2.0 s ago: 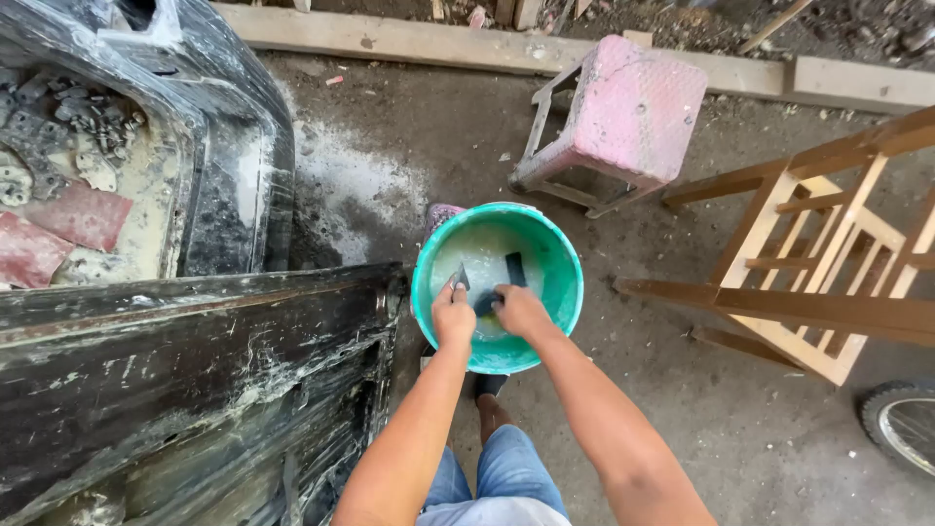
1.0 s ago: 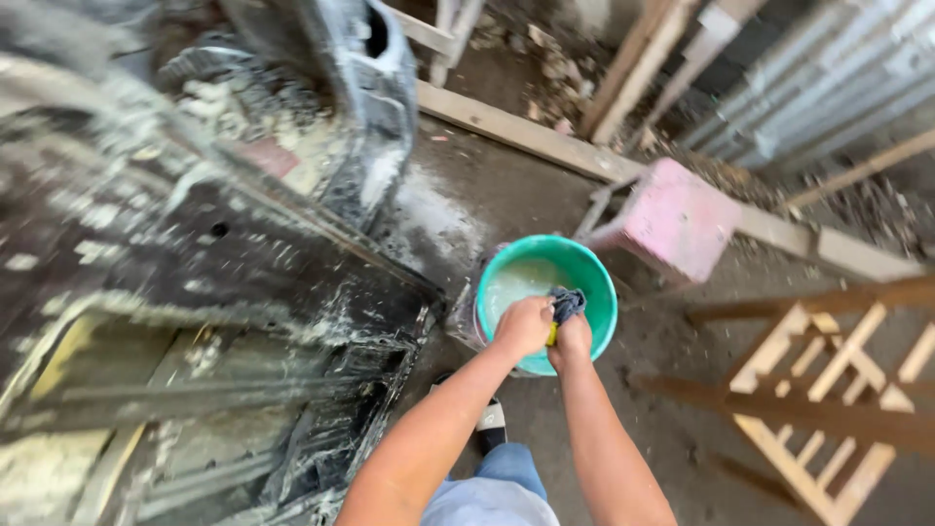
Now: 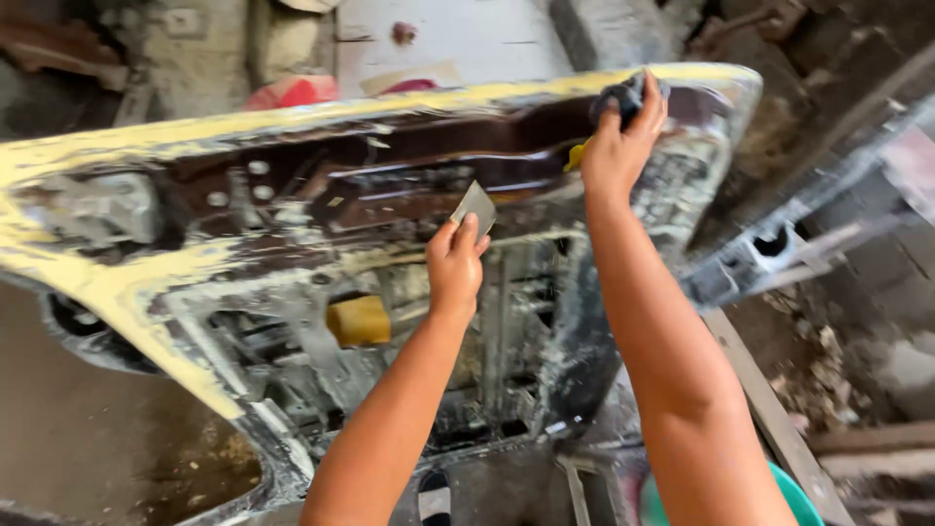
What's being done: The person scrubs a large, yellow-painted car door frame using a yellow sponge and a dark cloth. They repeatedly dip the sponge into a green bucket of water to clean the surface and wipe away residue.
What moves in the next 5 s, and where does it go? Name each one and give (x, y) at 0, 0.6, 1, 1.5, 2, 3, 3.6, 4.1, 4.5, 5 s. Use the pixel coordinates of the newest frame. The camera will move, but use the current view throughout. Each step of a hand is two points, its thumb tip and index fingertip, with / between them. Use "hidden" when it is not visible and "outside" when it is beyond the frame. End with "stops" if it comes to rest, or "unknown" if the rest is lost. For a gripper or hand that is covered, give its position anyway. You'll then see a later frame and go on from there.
grey sandpaper piece: (473, 209) (203, 241) (260, 156) (244, 155) (248, 153) (209, 165) (278, 185) (261, 159) (232, 149) (190, 165)
dark cloth with yellow sponge: (619, 110) (273, 149) (470, 113) (458, 113) (342, 138) (299, 130) (307, 134) (310, 131) (315, 133) (318, 130)
left hand: (469, 219)/(478, 213) (216, 251)/(203, 228) (274, 176)/(256, 143) (341, 175)/(268, 150) (316, 216)/(260, 158) (286, 231)/(245, 175) (328, 259)/(296, 191) (335, 236)/(282, 174) (318, 226)/(272, 166) (279, 225)/(204, 169)
right hand: (612, 105)/(648, 72) (284, 188)/(247, 152) (472, 132)/(470, 96) (456, 132)/(455, 97) (341, 159)/(333, 115) (297, 146)/(290, 112) (302, 137)/(299, 111) (303, 133)/(301, 108) (306, 132)/(305, 109) (312, 133)/(313, 112)

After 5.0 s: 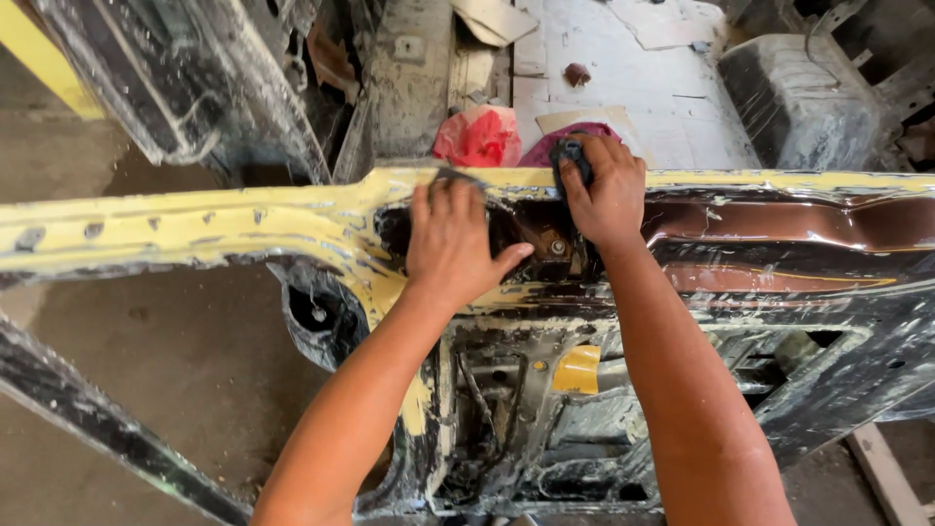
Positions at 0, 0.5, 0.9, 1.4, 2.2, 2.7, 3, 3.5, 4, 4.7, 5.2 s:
grey sandpaper piece: (457, 181) (504, 183) (487, 183) (474, 183) (516, 180) (479, 178) (512, 170) (492, 180) (510, 176) (490, 174) (479, 180)
dark cloth with yellow sponge: (571, 159) (574, 161) (574, 162) (577, 162) (579, 162) (580, 158) (582, 159) (579, 158) (560, 161) (542, 169) (535, 180)
left hand: (528, 246)/(461, 184) (553, 267)/(500, 188) (555, 249)/(495, 183) (566, 242)/(498, 185) (581, 261)/(528, 194) (573, 248)/(514, 185) (579, 257)/(530, 191) (574, 253)/(507, 189) (565, 268)/(517, 193) (537, 259)/(508, 198) (479, 184)/(477, 131)
right hand: (565, 162)/(570, 142) (568, 165)/(571, 143) (570, 165)/(573, 142) (571, 165)/(576, 142) (572, 164)/(576, 141) (576, 157)/(585, 154) (576, 160)/(587, 154) (574, 161)/(582, 143) (555, 163)/(563, 140) (535, 173)/(548, 136) (528, 183)/(542, 151)

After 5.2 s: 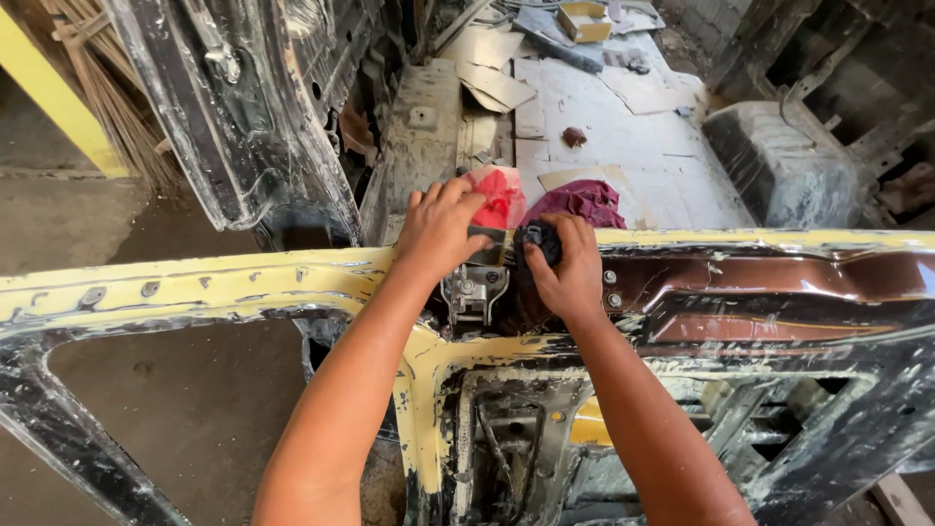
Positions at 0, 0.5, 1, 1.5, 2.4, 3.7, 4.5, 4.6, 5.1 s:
grey sandpaper piece: (485, 243) (489, 248) (477, 248) (426, 261) (443, 258) (484, 253) (498, 252) (504, 251) (472, 247)
dark cloth with yellow sponge: (538, 244) (538, 245) (538, 244) (538, 243) (542, 244) (543, 248) (556, 241) stops
left hand: (485, 246)/(483, 199) (496, 245)/(471, 210) (489, 249)/(461, 212) (447, 254)/(432, 210) (461, 245)/(443, 219) (493, 246)/(466, 220) (498, 253)/(487, 221) (499, 254)/(485, 227) (472, 253)/(463, 221)
right hand: (532, 247)/(544, 218) (531, 246)/(542, 221) (534, 244)/(544, 219) (532, 245)/(541, 223) (536, 245)/(548, 222) (537, 251)/(548, 228) (562, 235)/(569, 221) (568, 233)/(574, 222) (558, 233)/(568, 220)

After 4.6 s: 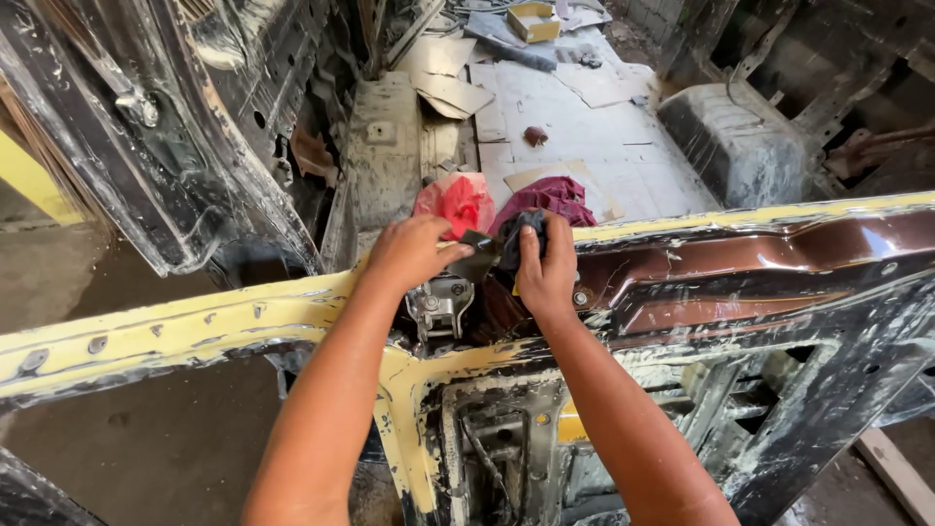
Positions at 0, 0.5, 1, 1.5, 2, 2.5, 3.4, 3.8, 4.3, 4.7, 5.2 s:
grey sandpaper piece: (470, 253) (437, 252) (388, 247) (407, 249) (401, 252) (395, 256) (399, 283) (427, 313) (392, 288) (325, 275) (337, 260)
dark cloth with yellow sponge: (523, 237) (518, 237) (518, 234) (515, 234) (515, 231) (489, 226) (492, 221) (488, 228) (496, 228) stops
left hand: (465, 256)/(450, 231) (437, 258)/(426, 227) (385, 266)/(386, 258) (395, 275)/(410, 256) (393, 264)/(397, 242) (396, 290)/(402, 264) (401, 311)/(400, 297) (419, 335)/(423, 323) (400, 318)/(399, 296) (362, 313)/(337, 273) (386, 313)/(346, 268)
right hand: (528, 229)/(533, 218) (518, 230)/(527, 216) (517, 230)/(524, 218) (513, 229)/(522, 214) (512, 229)/(521, 213) (482, 228)/(490, 212) (488, 219)/(497, 199) (491, 229)/(494, 196) (499, 227)/(504, 195) stops

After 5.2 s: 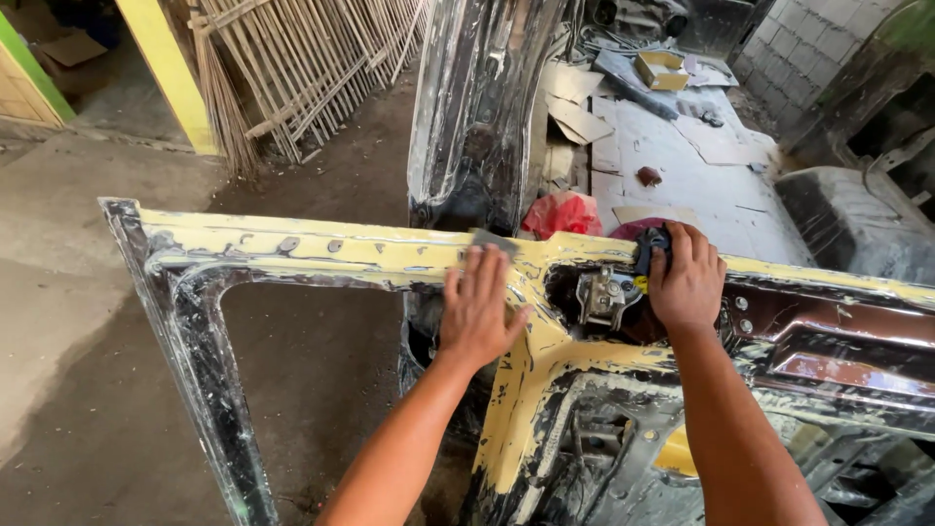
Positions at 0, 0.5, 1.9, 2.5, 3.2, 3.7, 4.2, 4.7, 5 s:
grey sandpaper piece: (494, 244) (481, 237) (478, 235) (377, 217) (340, 218) (431, 238) (391, 229) (436, 222) (390, 216)
dark cloth with yellow sponge: (653, 251) (653, 252) (515, 232) stops
left hand: (528, 304)/(498, 253) (515, 286)/(489, 243) (491, 288)/(480, 248) (429, 256)/(385, 227) (393, 251)/(345, 226) (450, 277)/(413, 239) (443, 279)/(416, 240) (462, 266)/(420, 230) (430, 252)/(384, 225)
right hand: (657, 251)/(672, 222) (658, 253)/(672, 225) (517, 247)/(531, 210) stops

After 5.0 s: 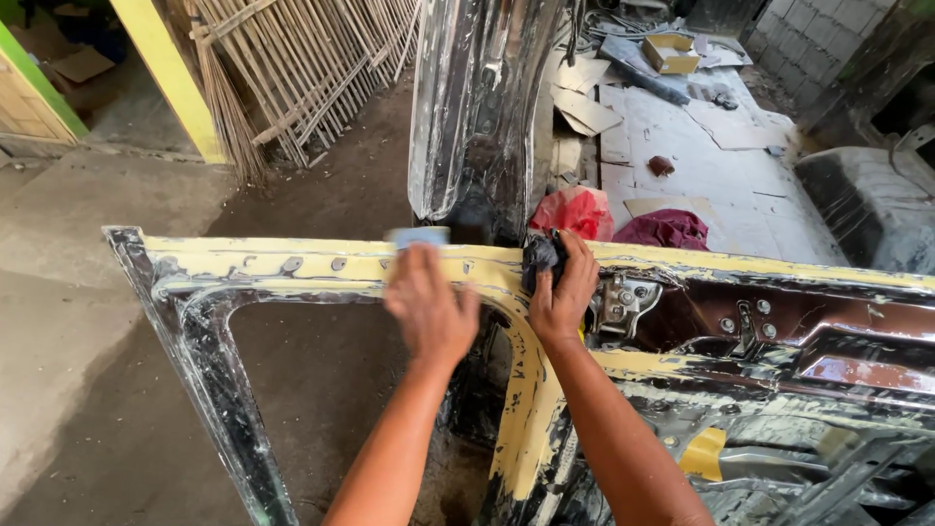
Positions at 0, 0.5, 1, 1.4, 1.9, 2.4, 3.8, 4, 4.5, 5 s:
grey sandpaper piece: (419, 238) (497, 253) (391, 245) (390, 239) (497, 251) (377, 239) (483, 251) (455, 247) (463, 257) (442, 256)
dark cloth with yellow sponge: (544, 257) (544, 257) (541, 258) (542, 255) (545, 259) (501, 260) (546, 262) (532, 258) (504, 266) (479, 262)
left hand: (461, 274)/(413, 247) (521, 315)/(494, 262) (453, 279)/(412, 250) (439, 271)/(394, 245) (508, 295)/(472, 251) (422, 284)/(390, 248) (493, 300)/(469, 255) (479, 297)/(458, 255) (470, 302)/(464, 271) (430, 291)/(419, 250)
right hand: (548, 271)/(565, 232) (548, 271)/(565, 233) (548, 270)/(562, 232) (547, 268)/(563, 231) (548, 269)/(563, 233) (498, 270)/(510, 240) (538, 269)/(533, 247) (509, 276)/(507, 246) (478, 278)/(481, 263) (444, 294)/(448, 260)

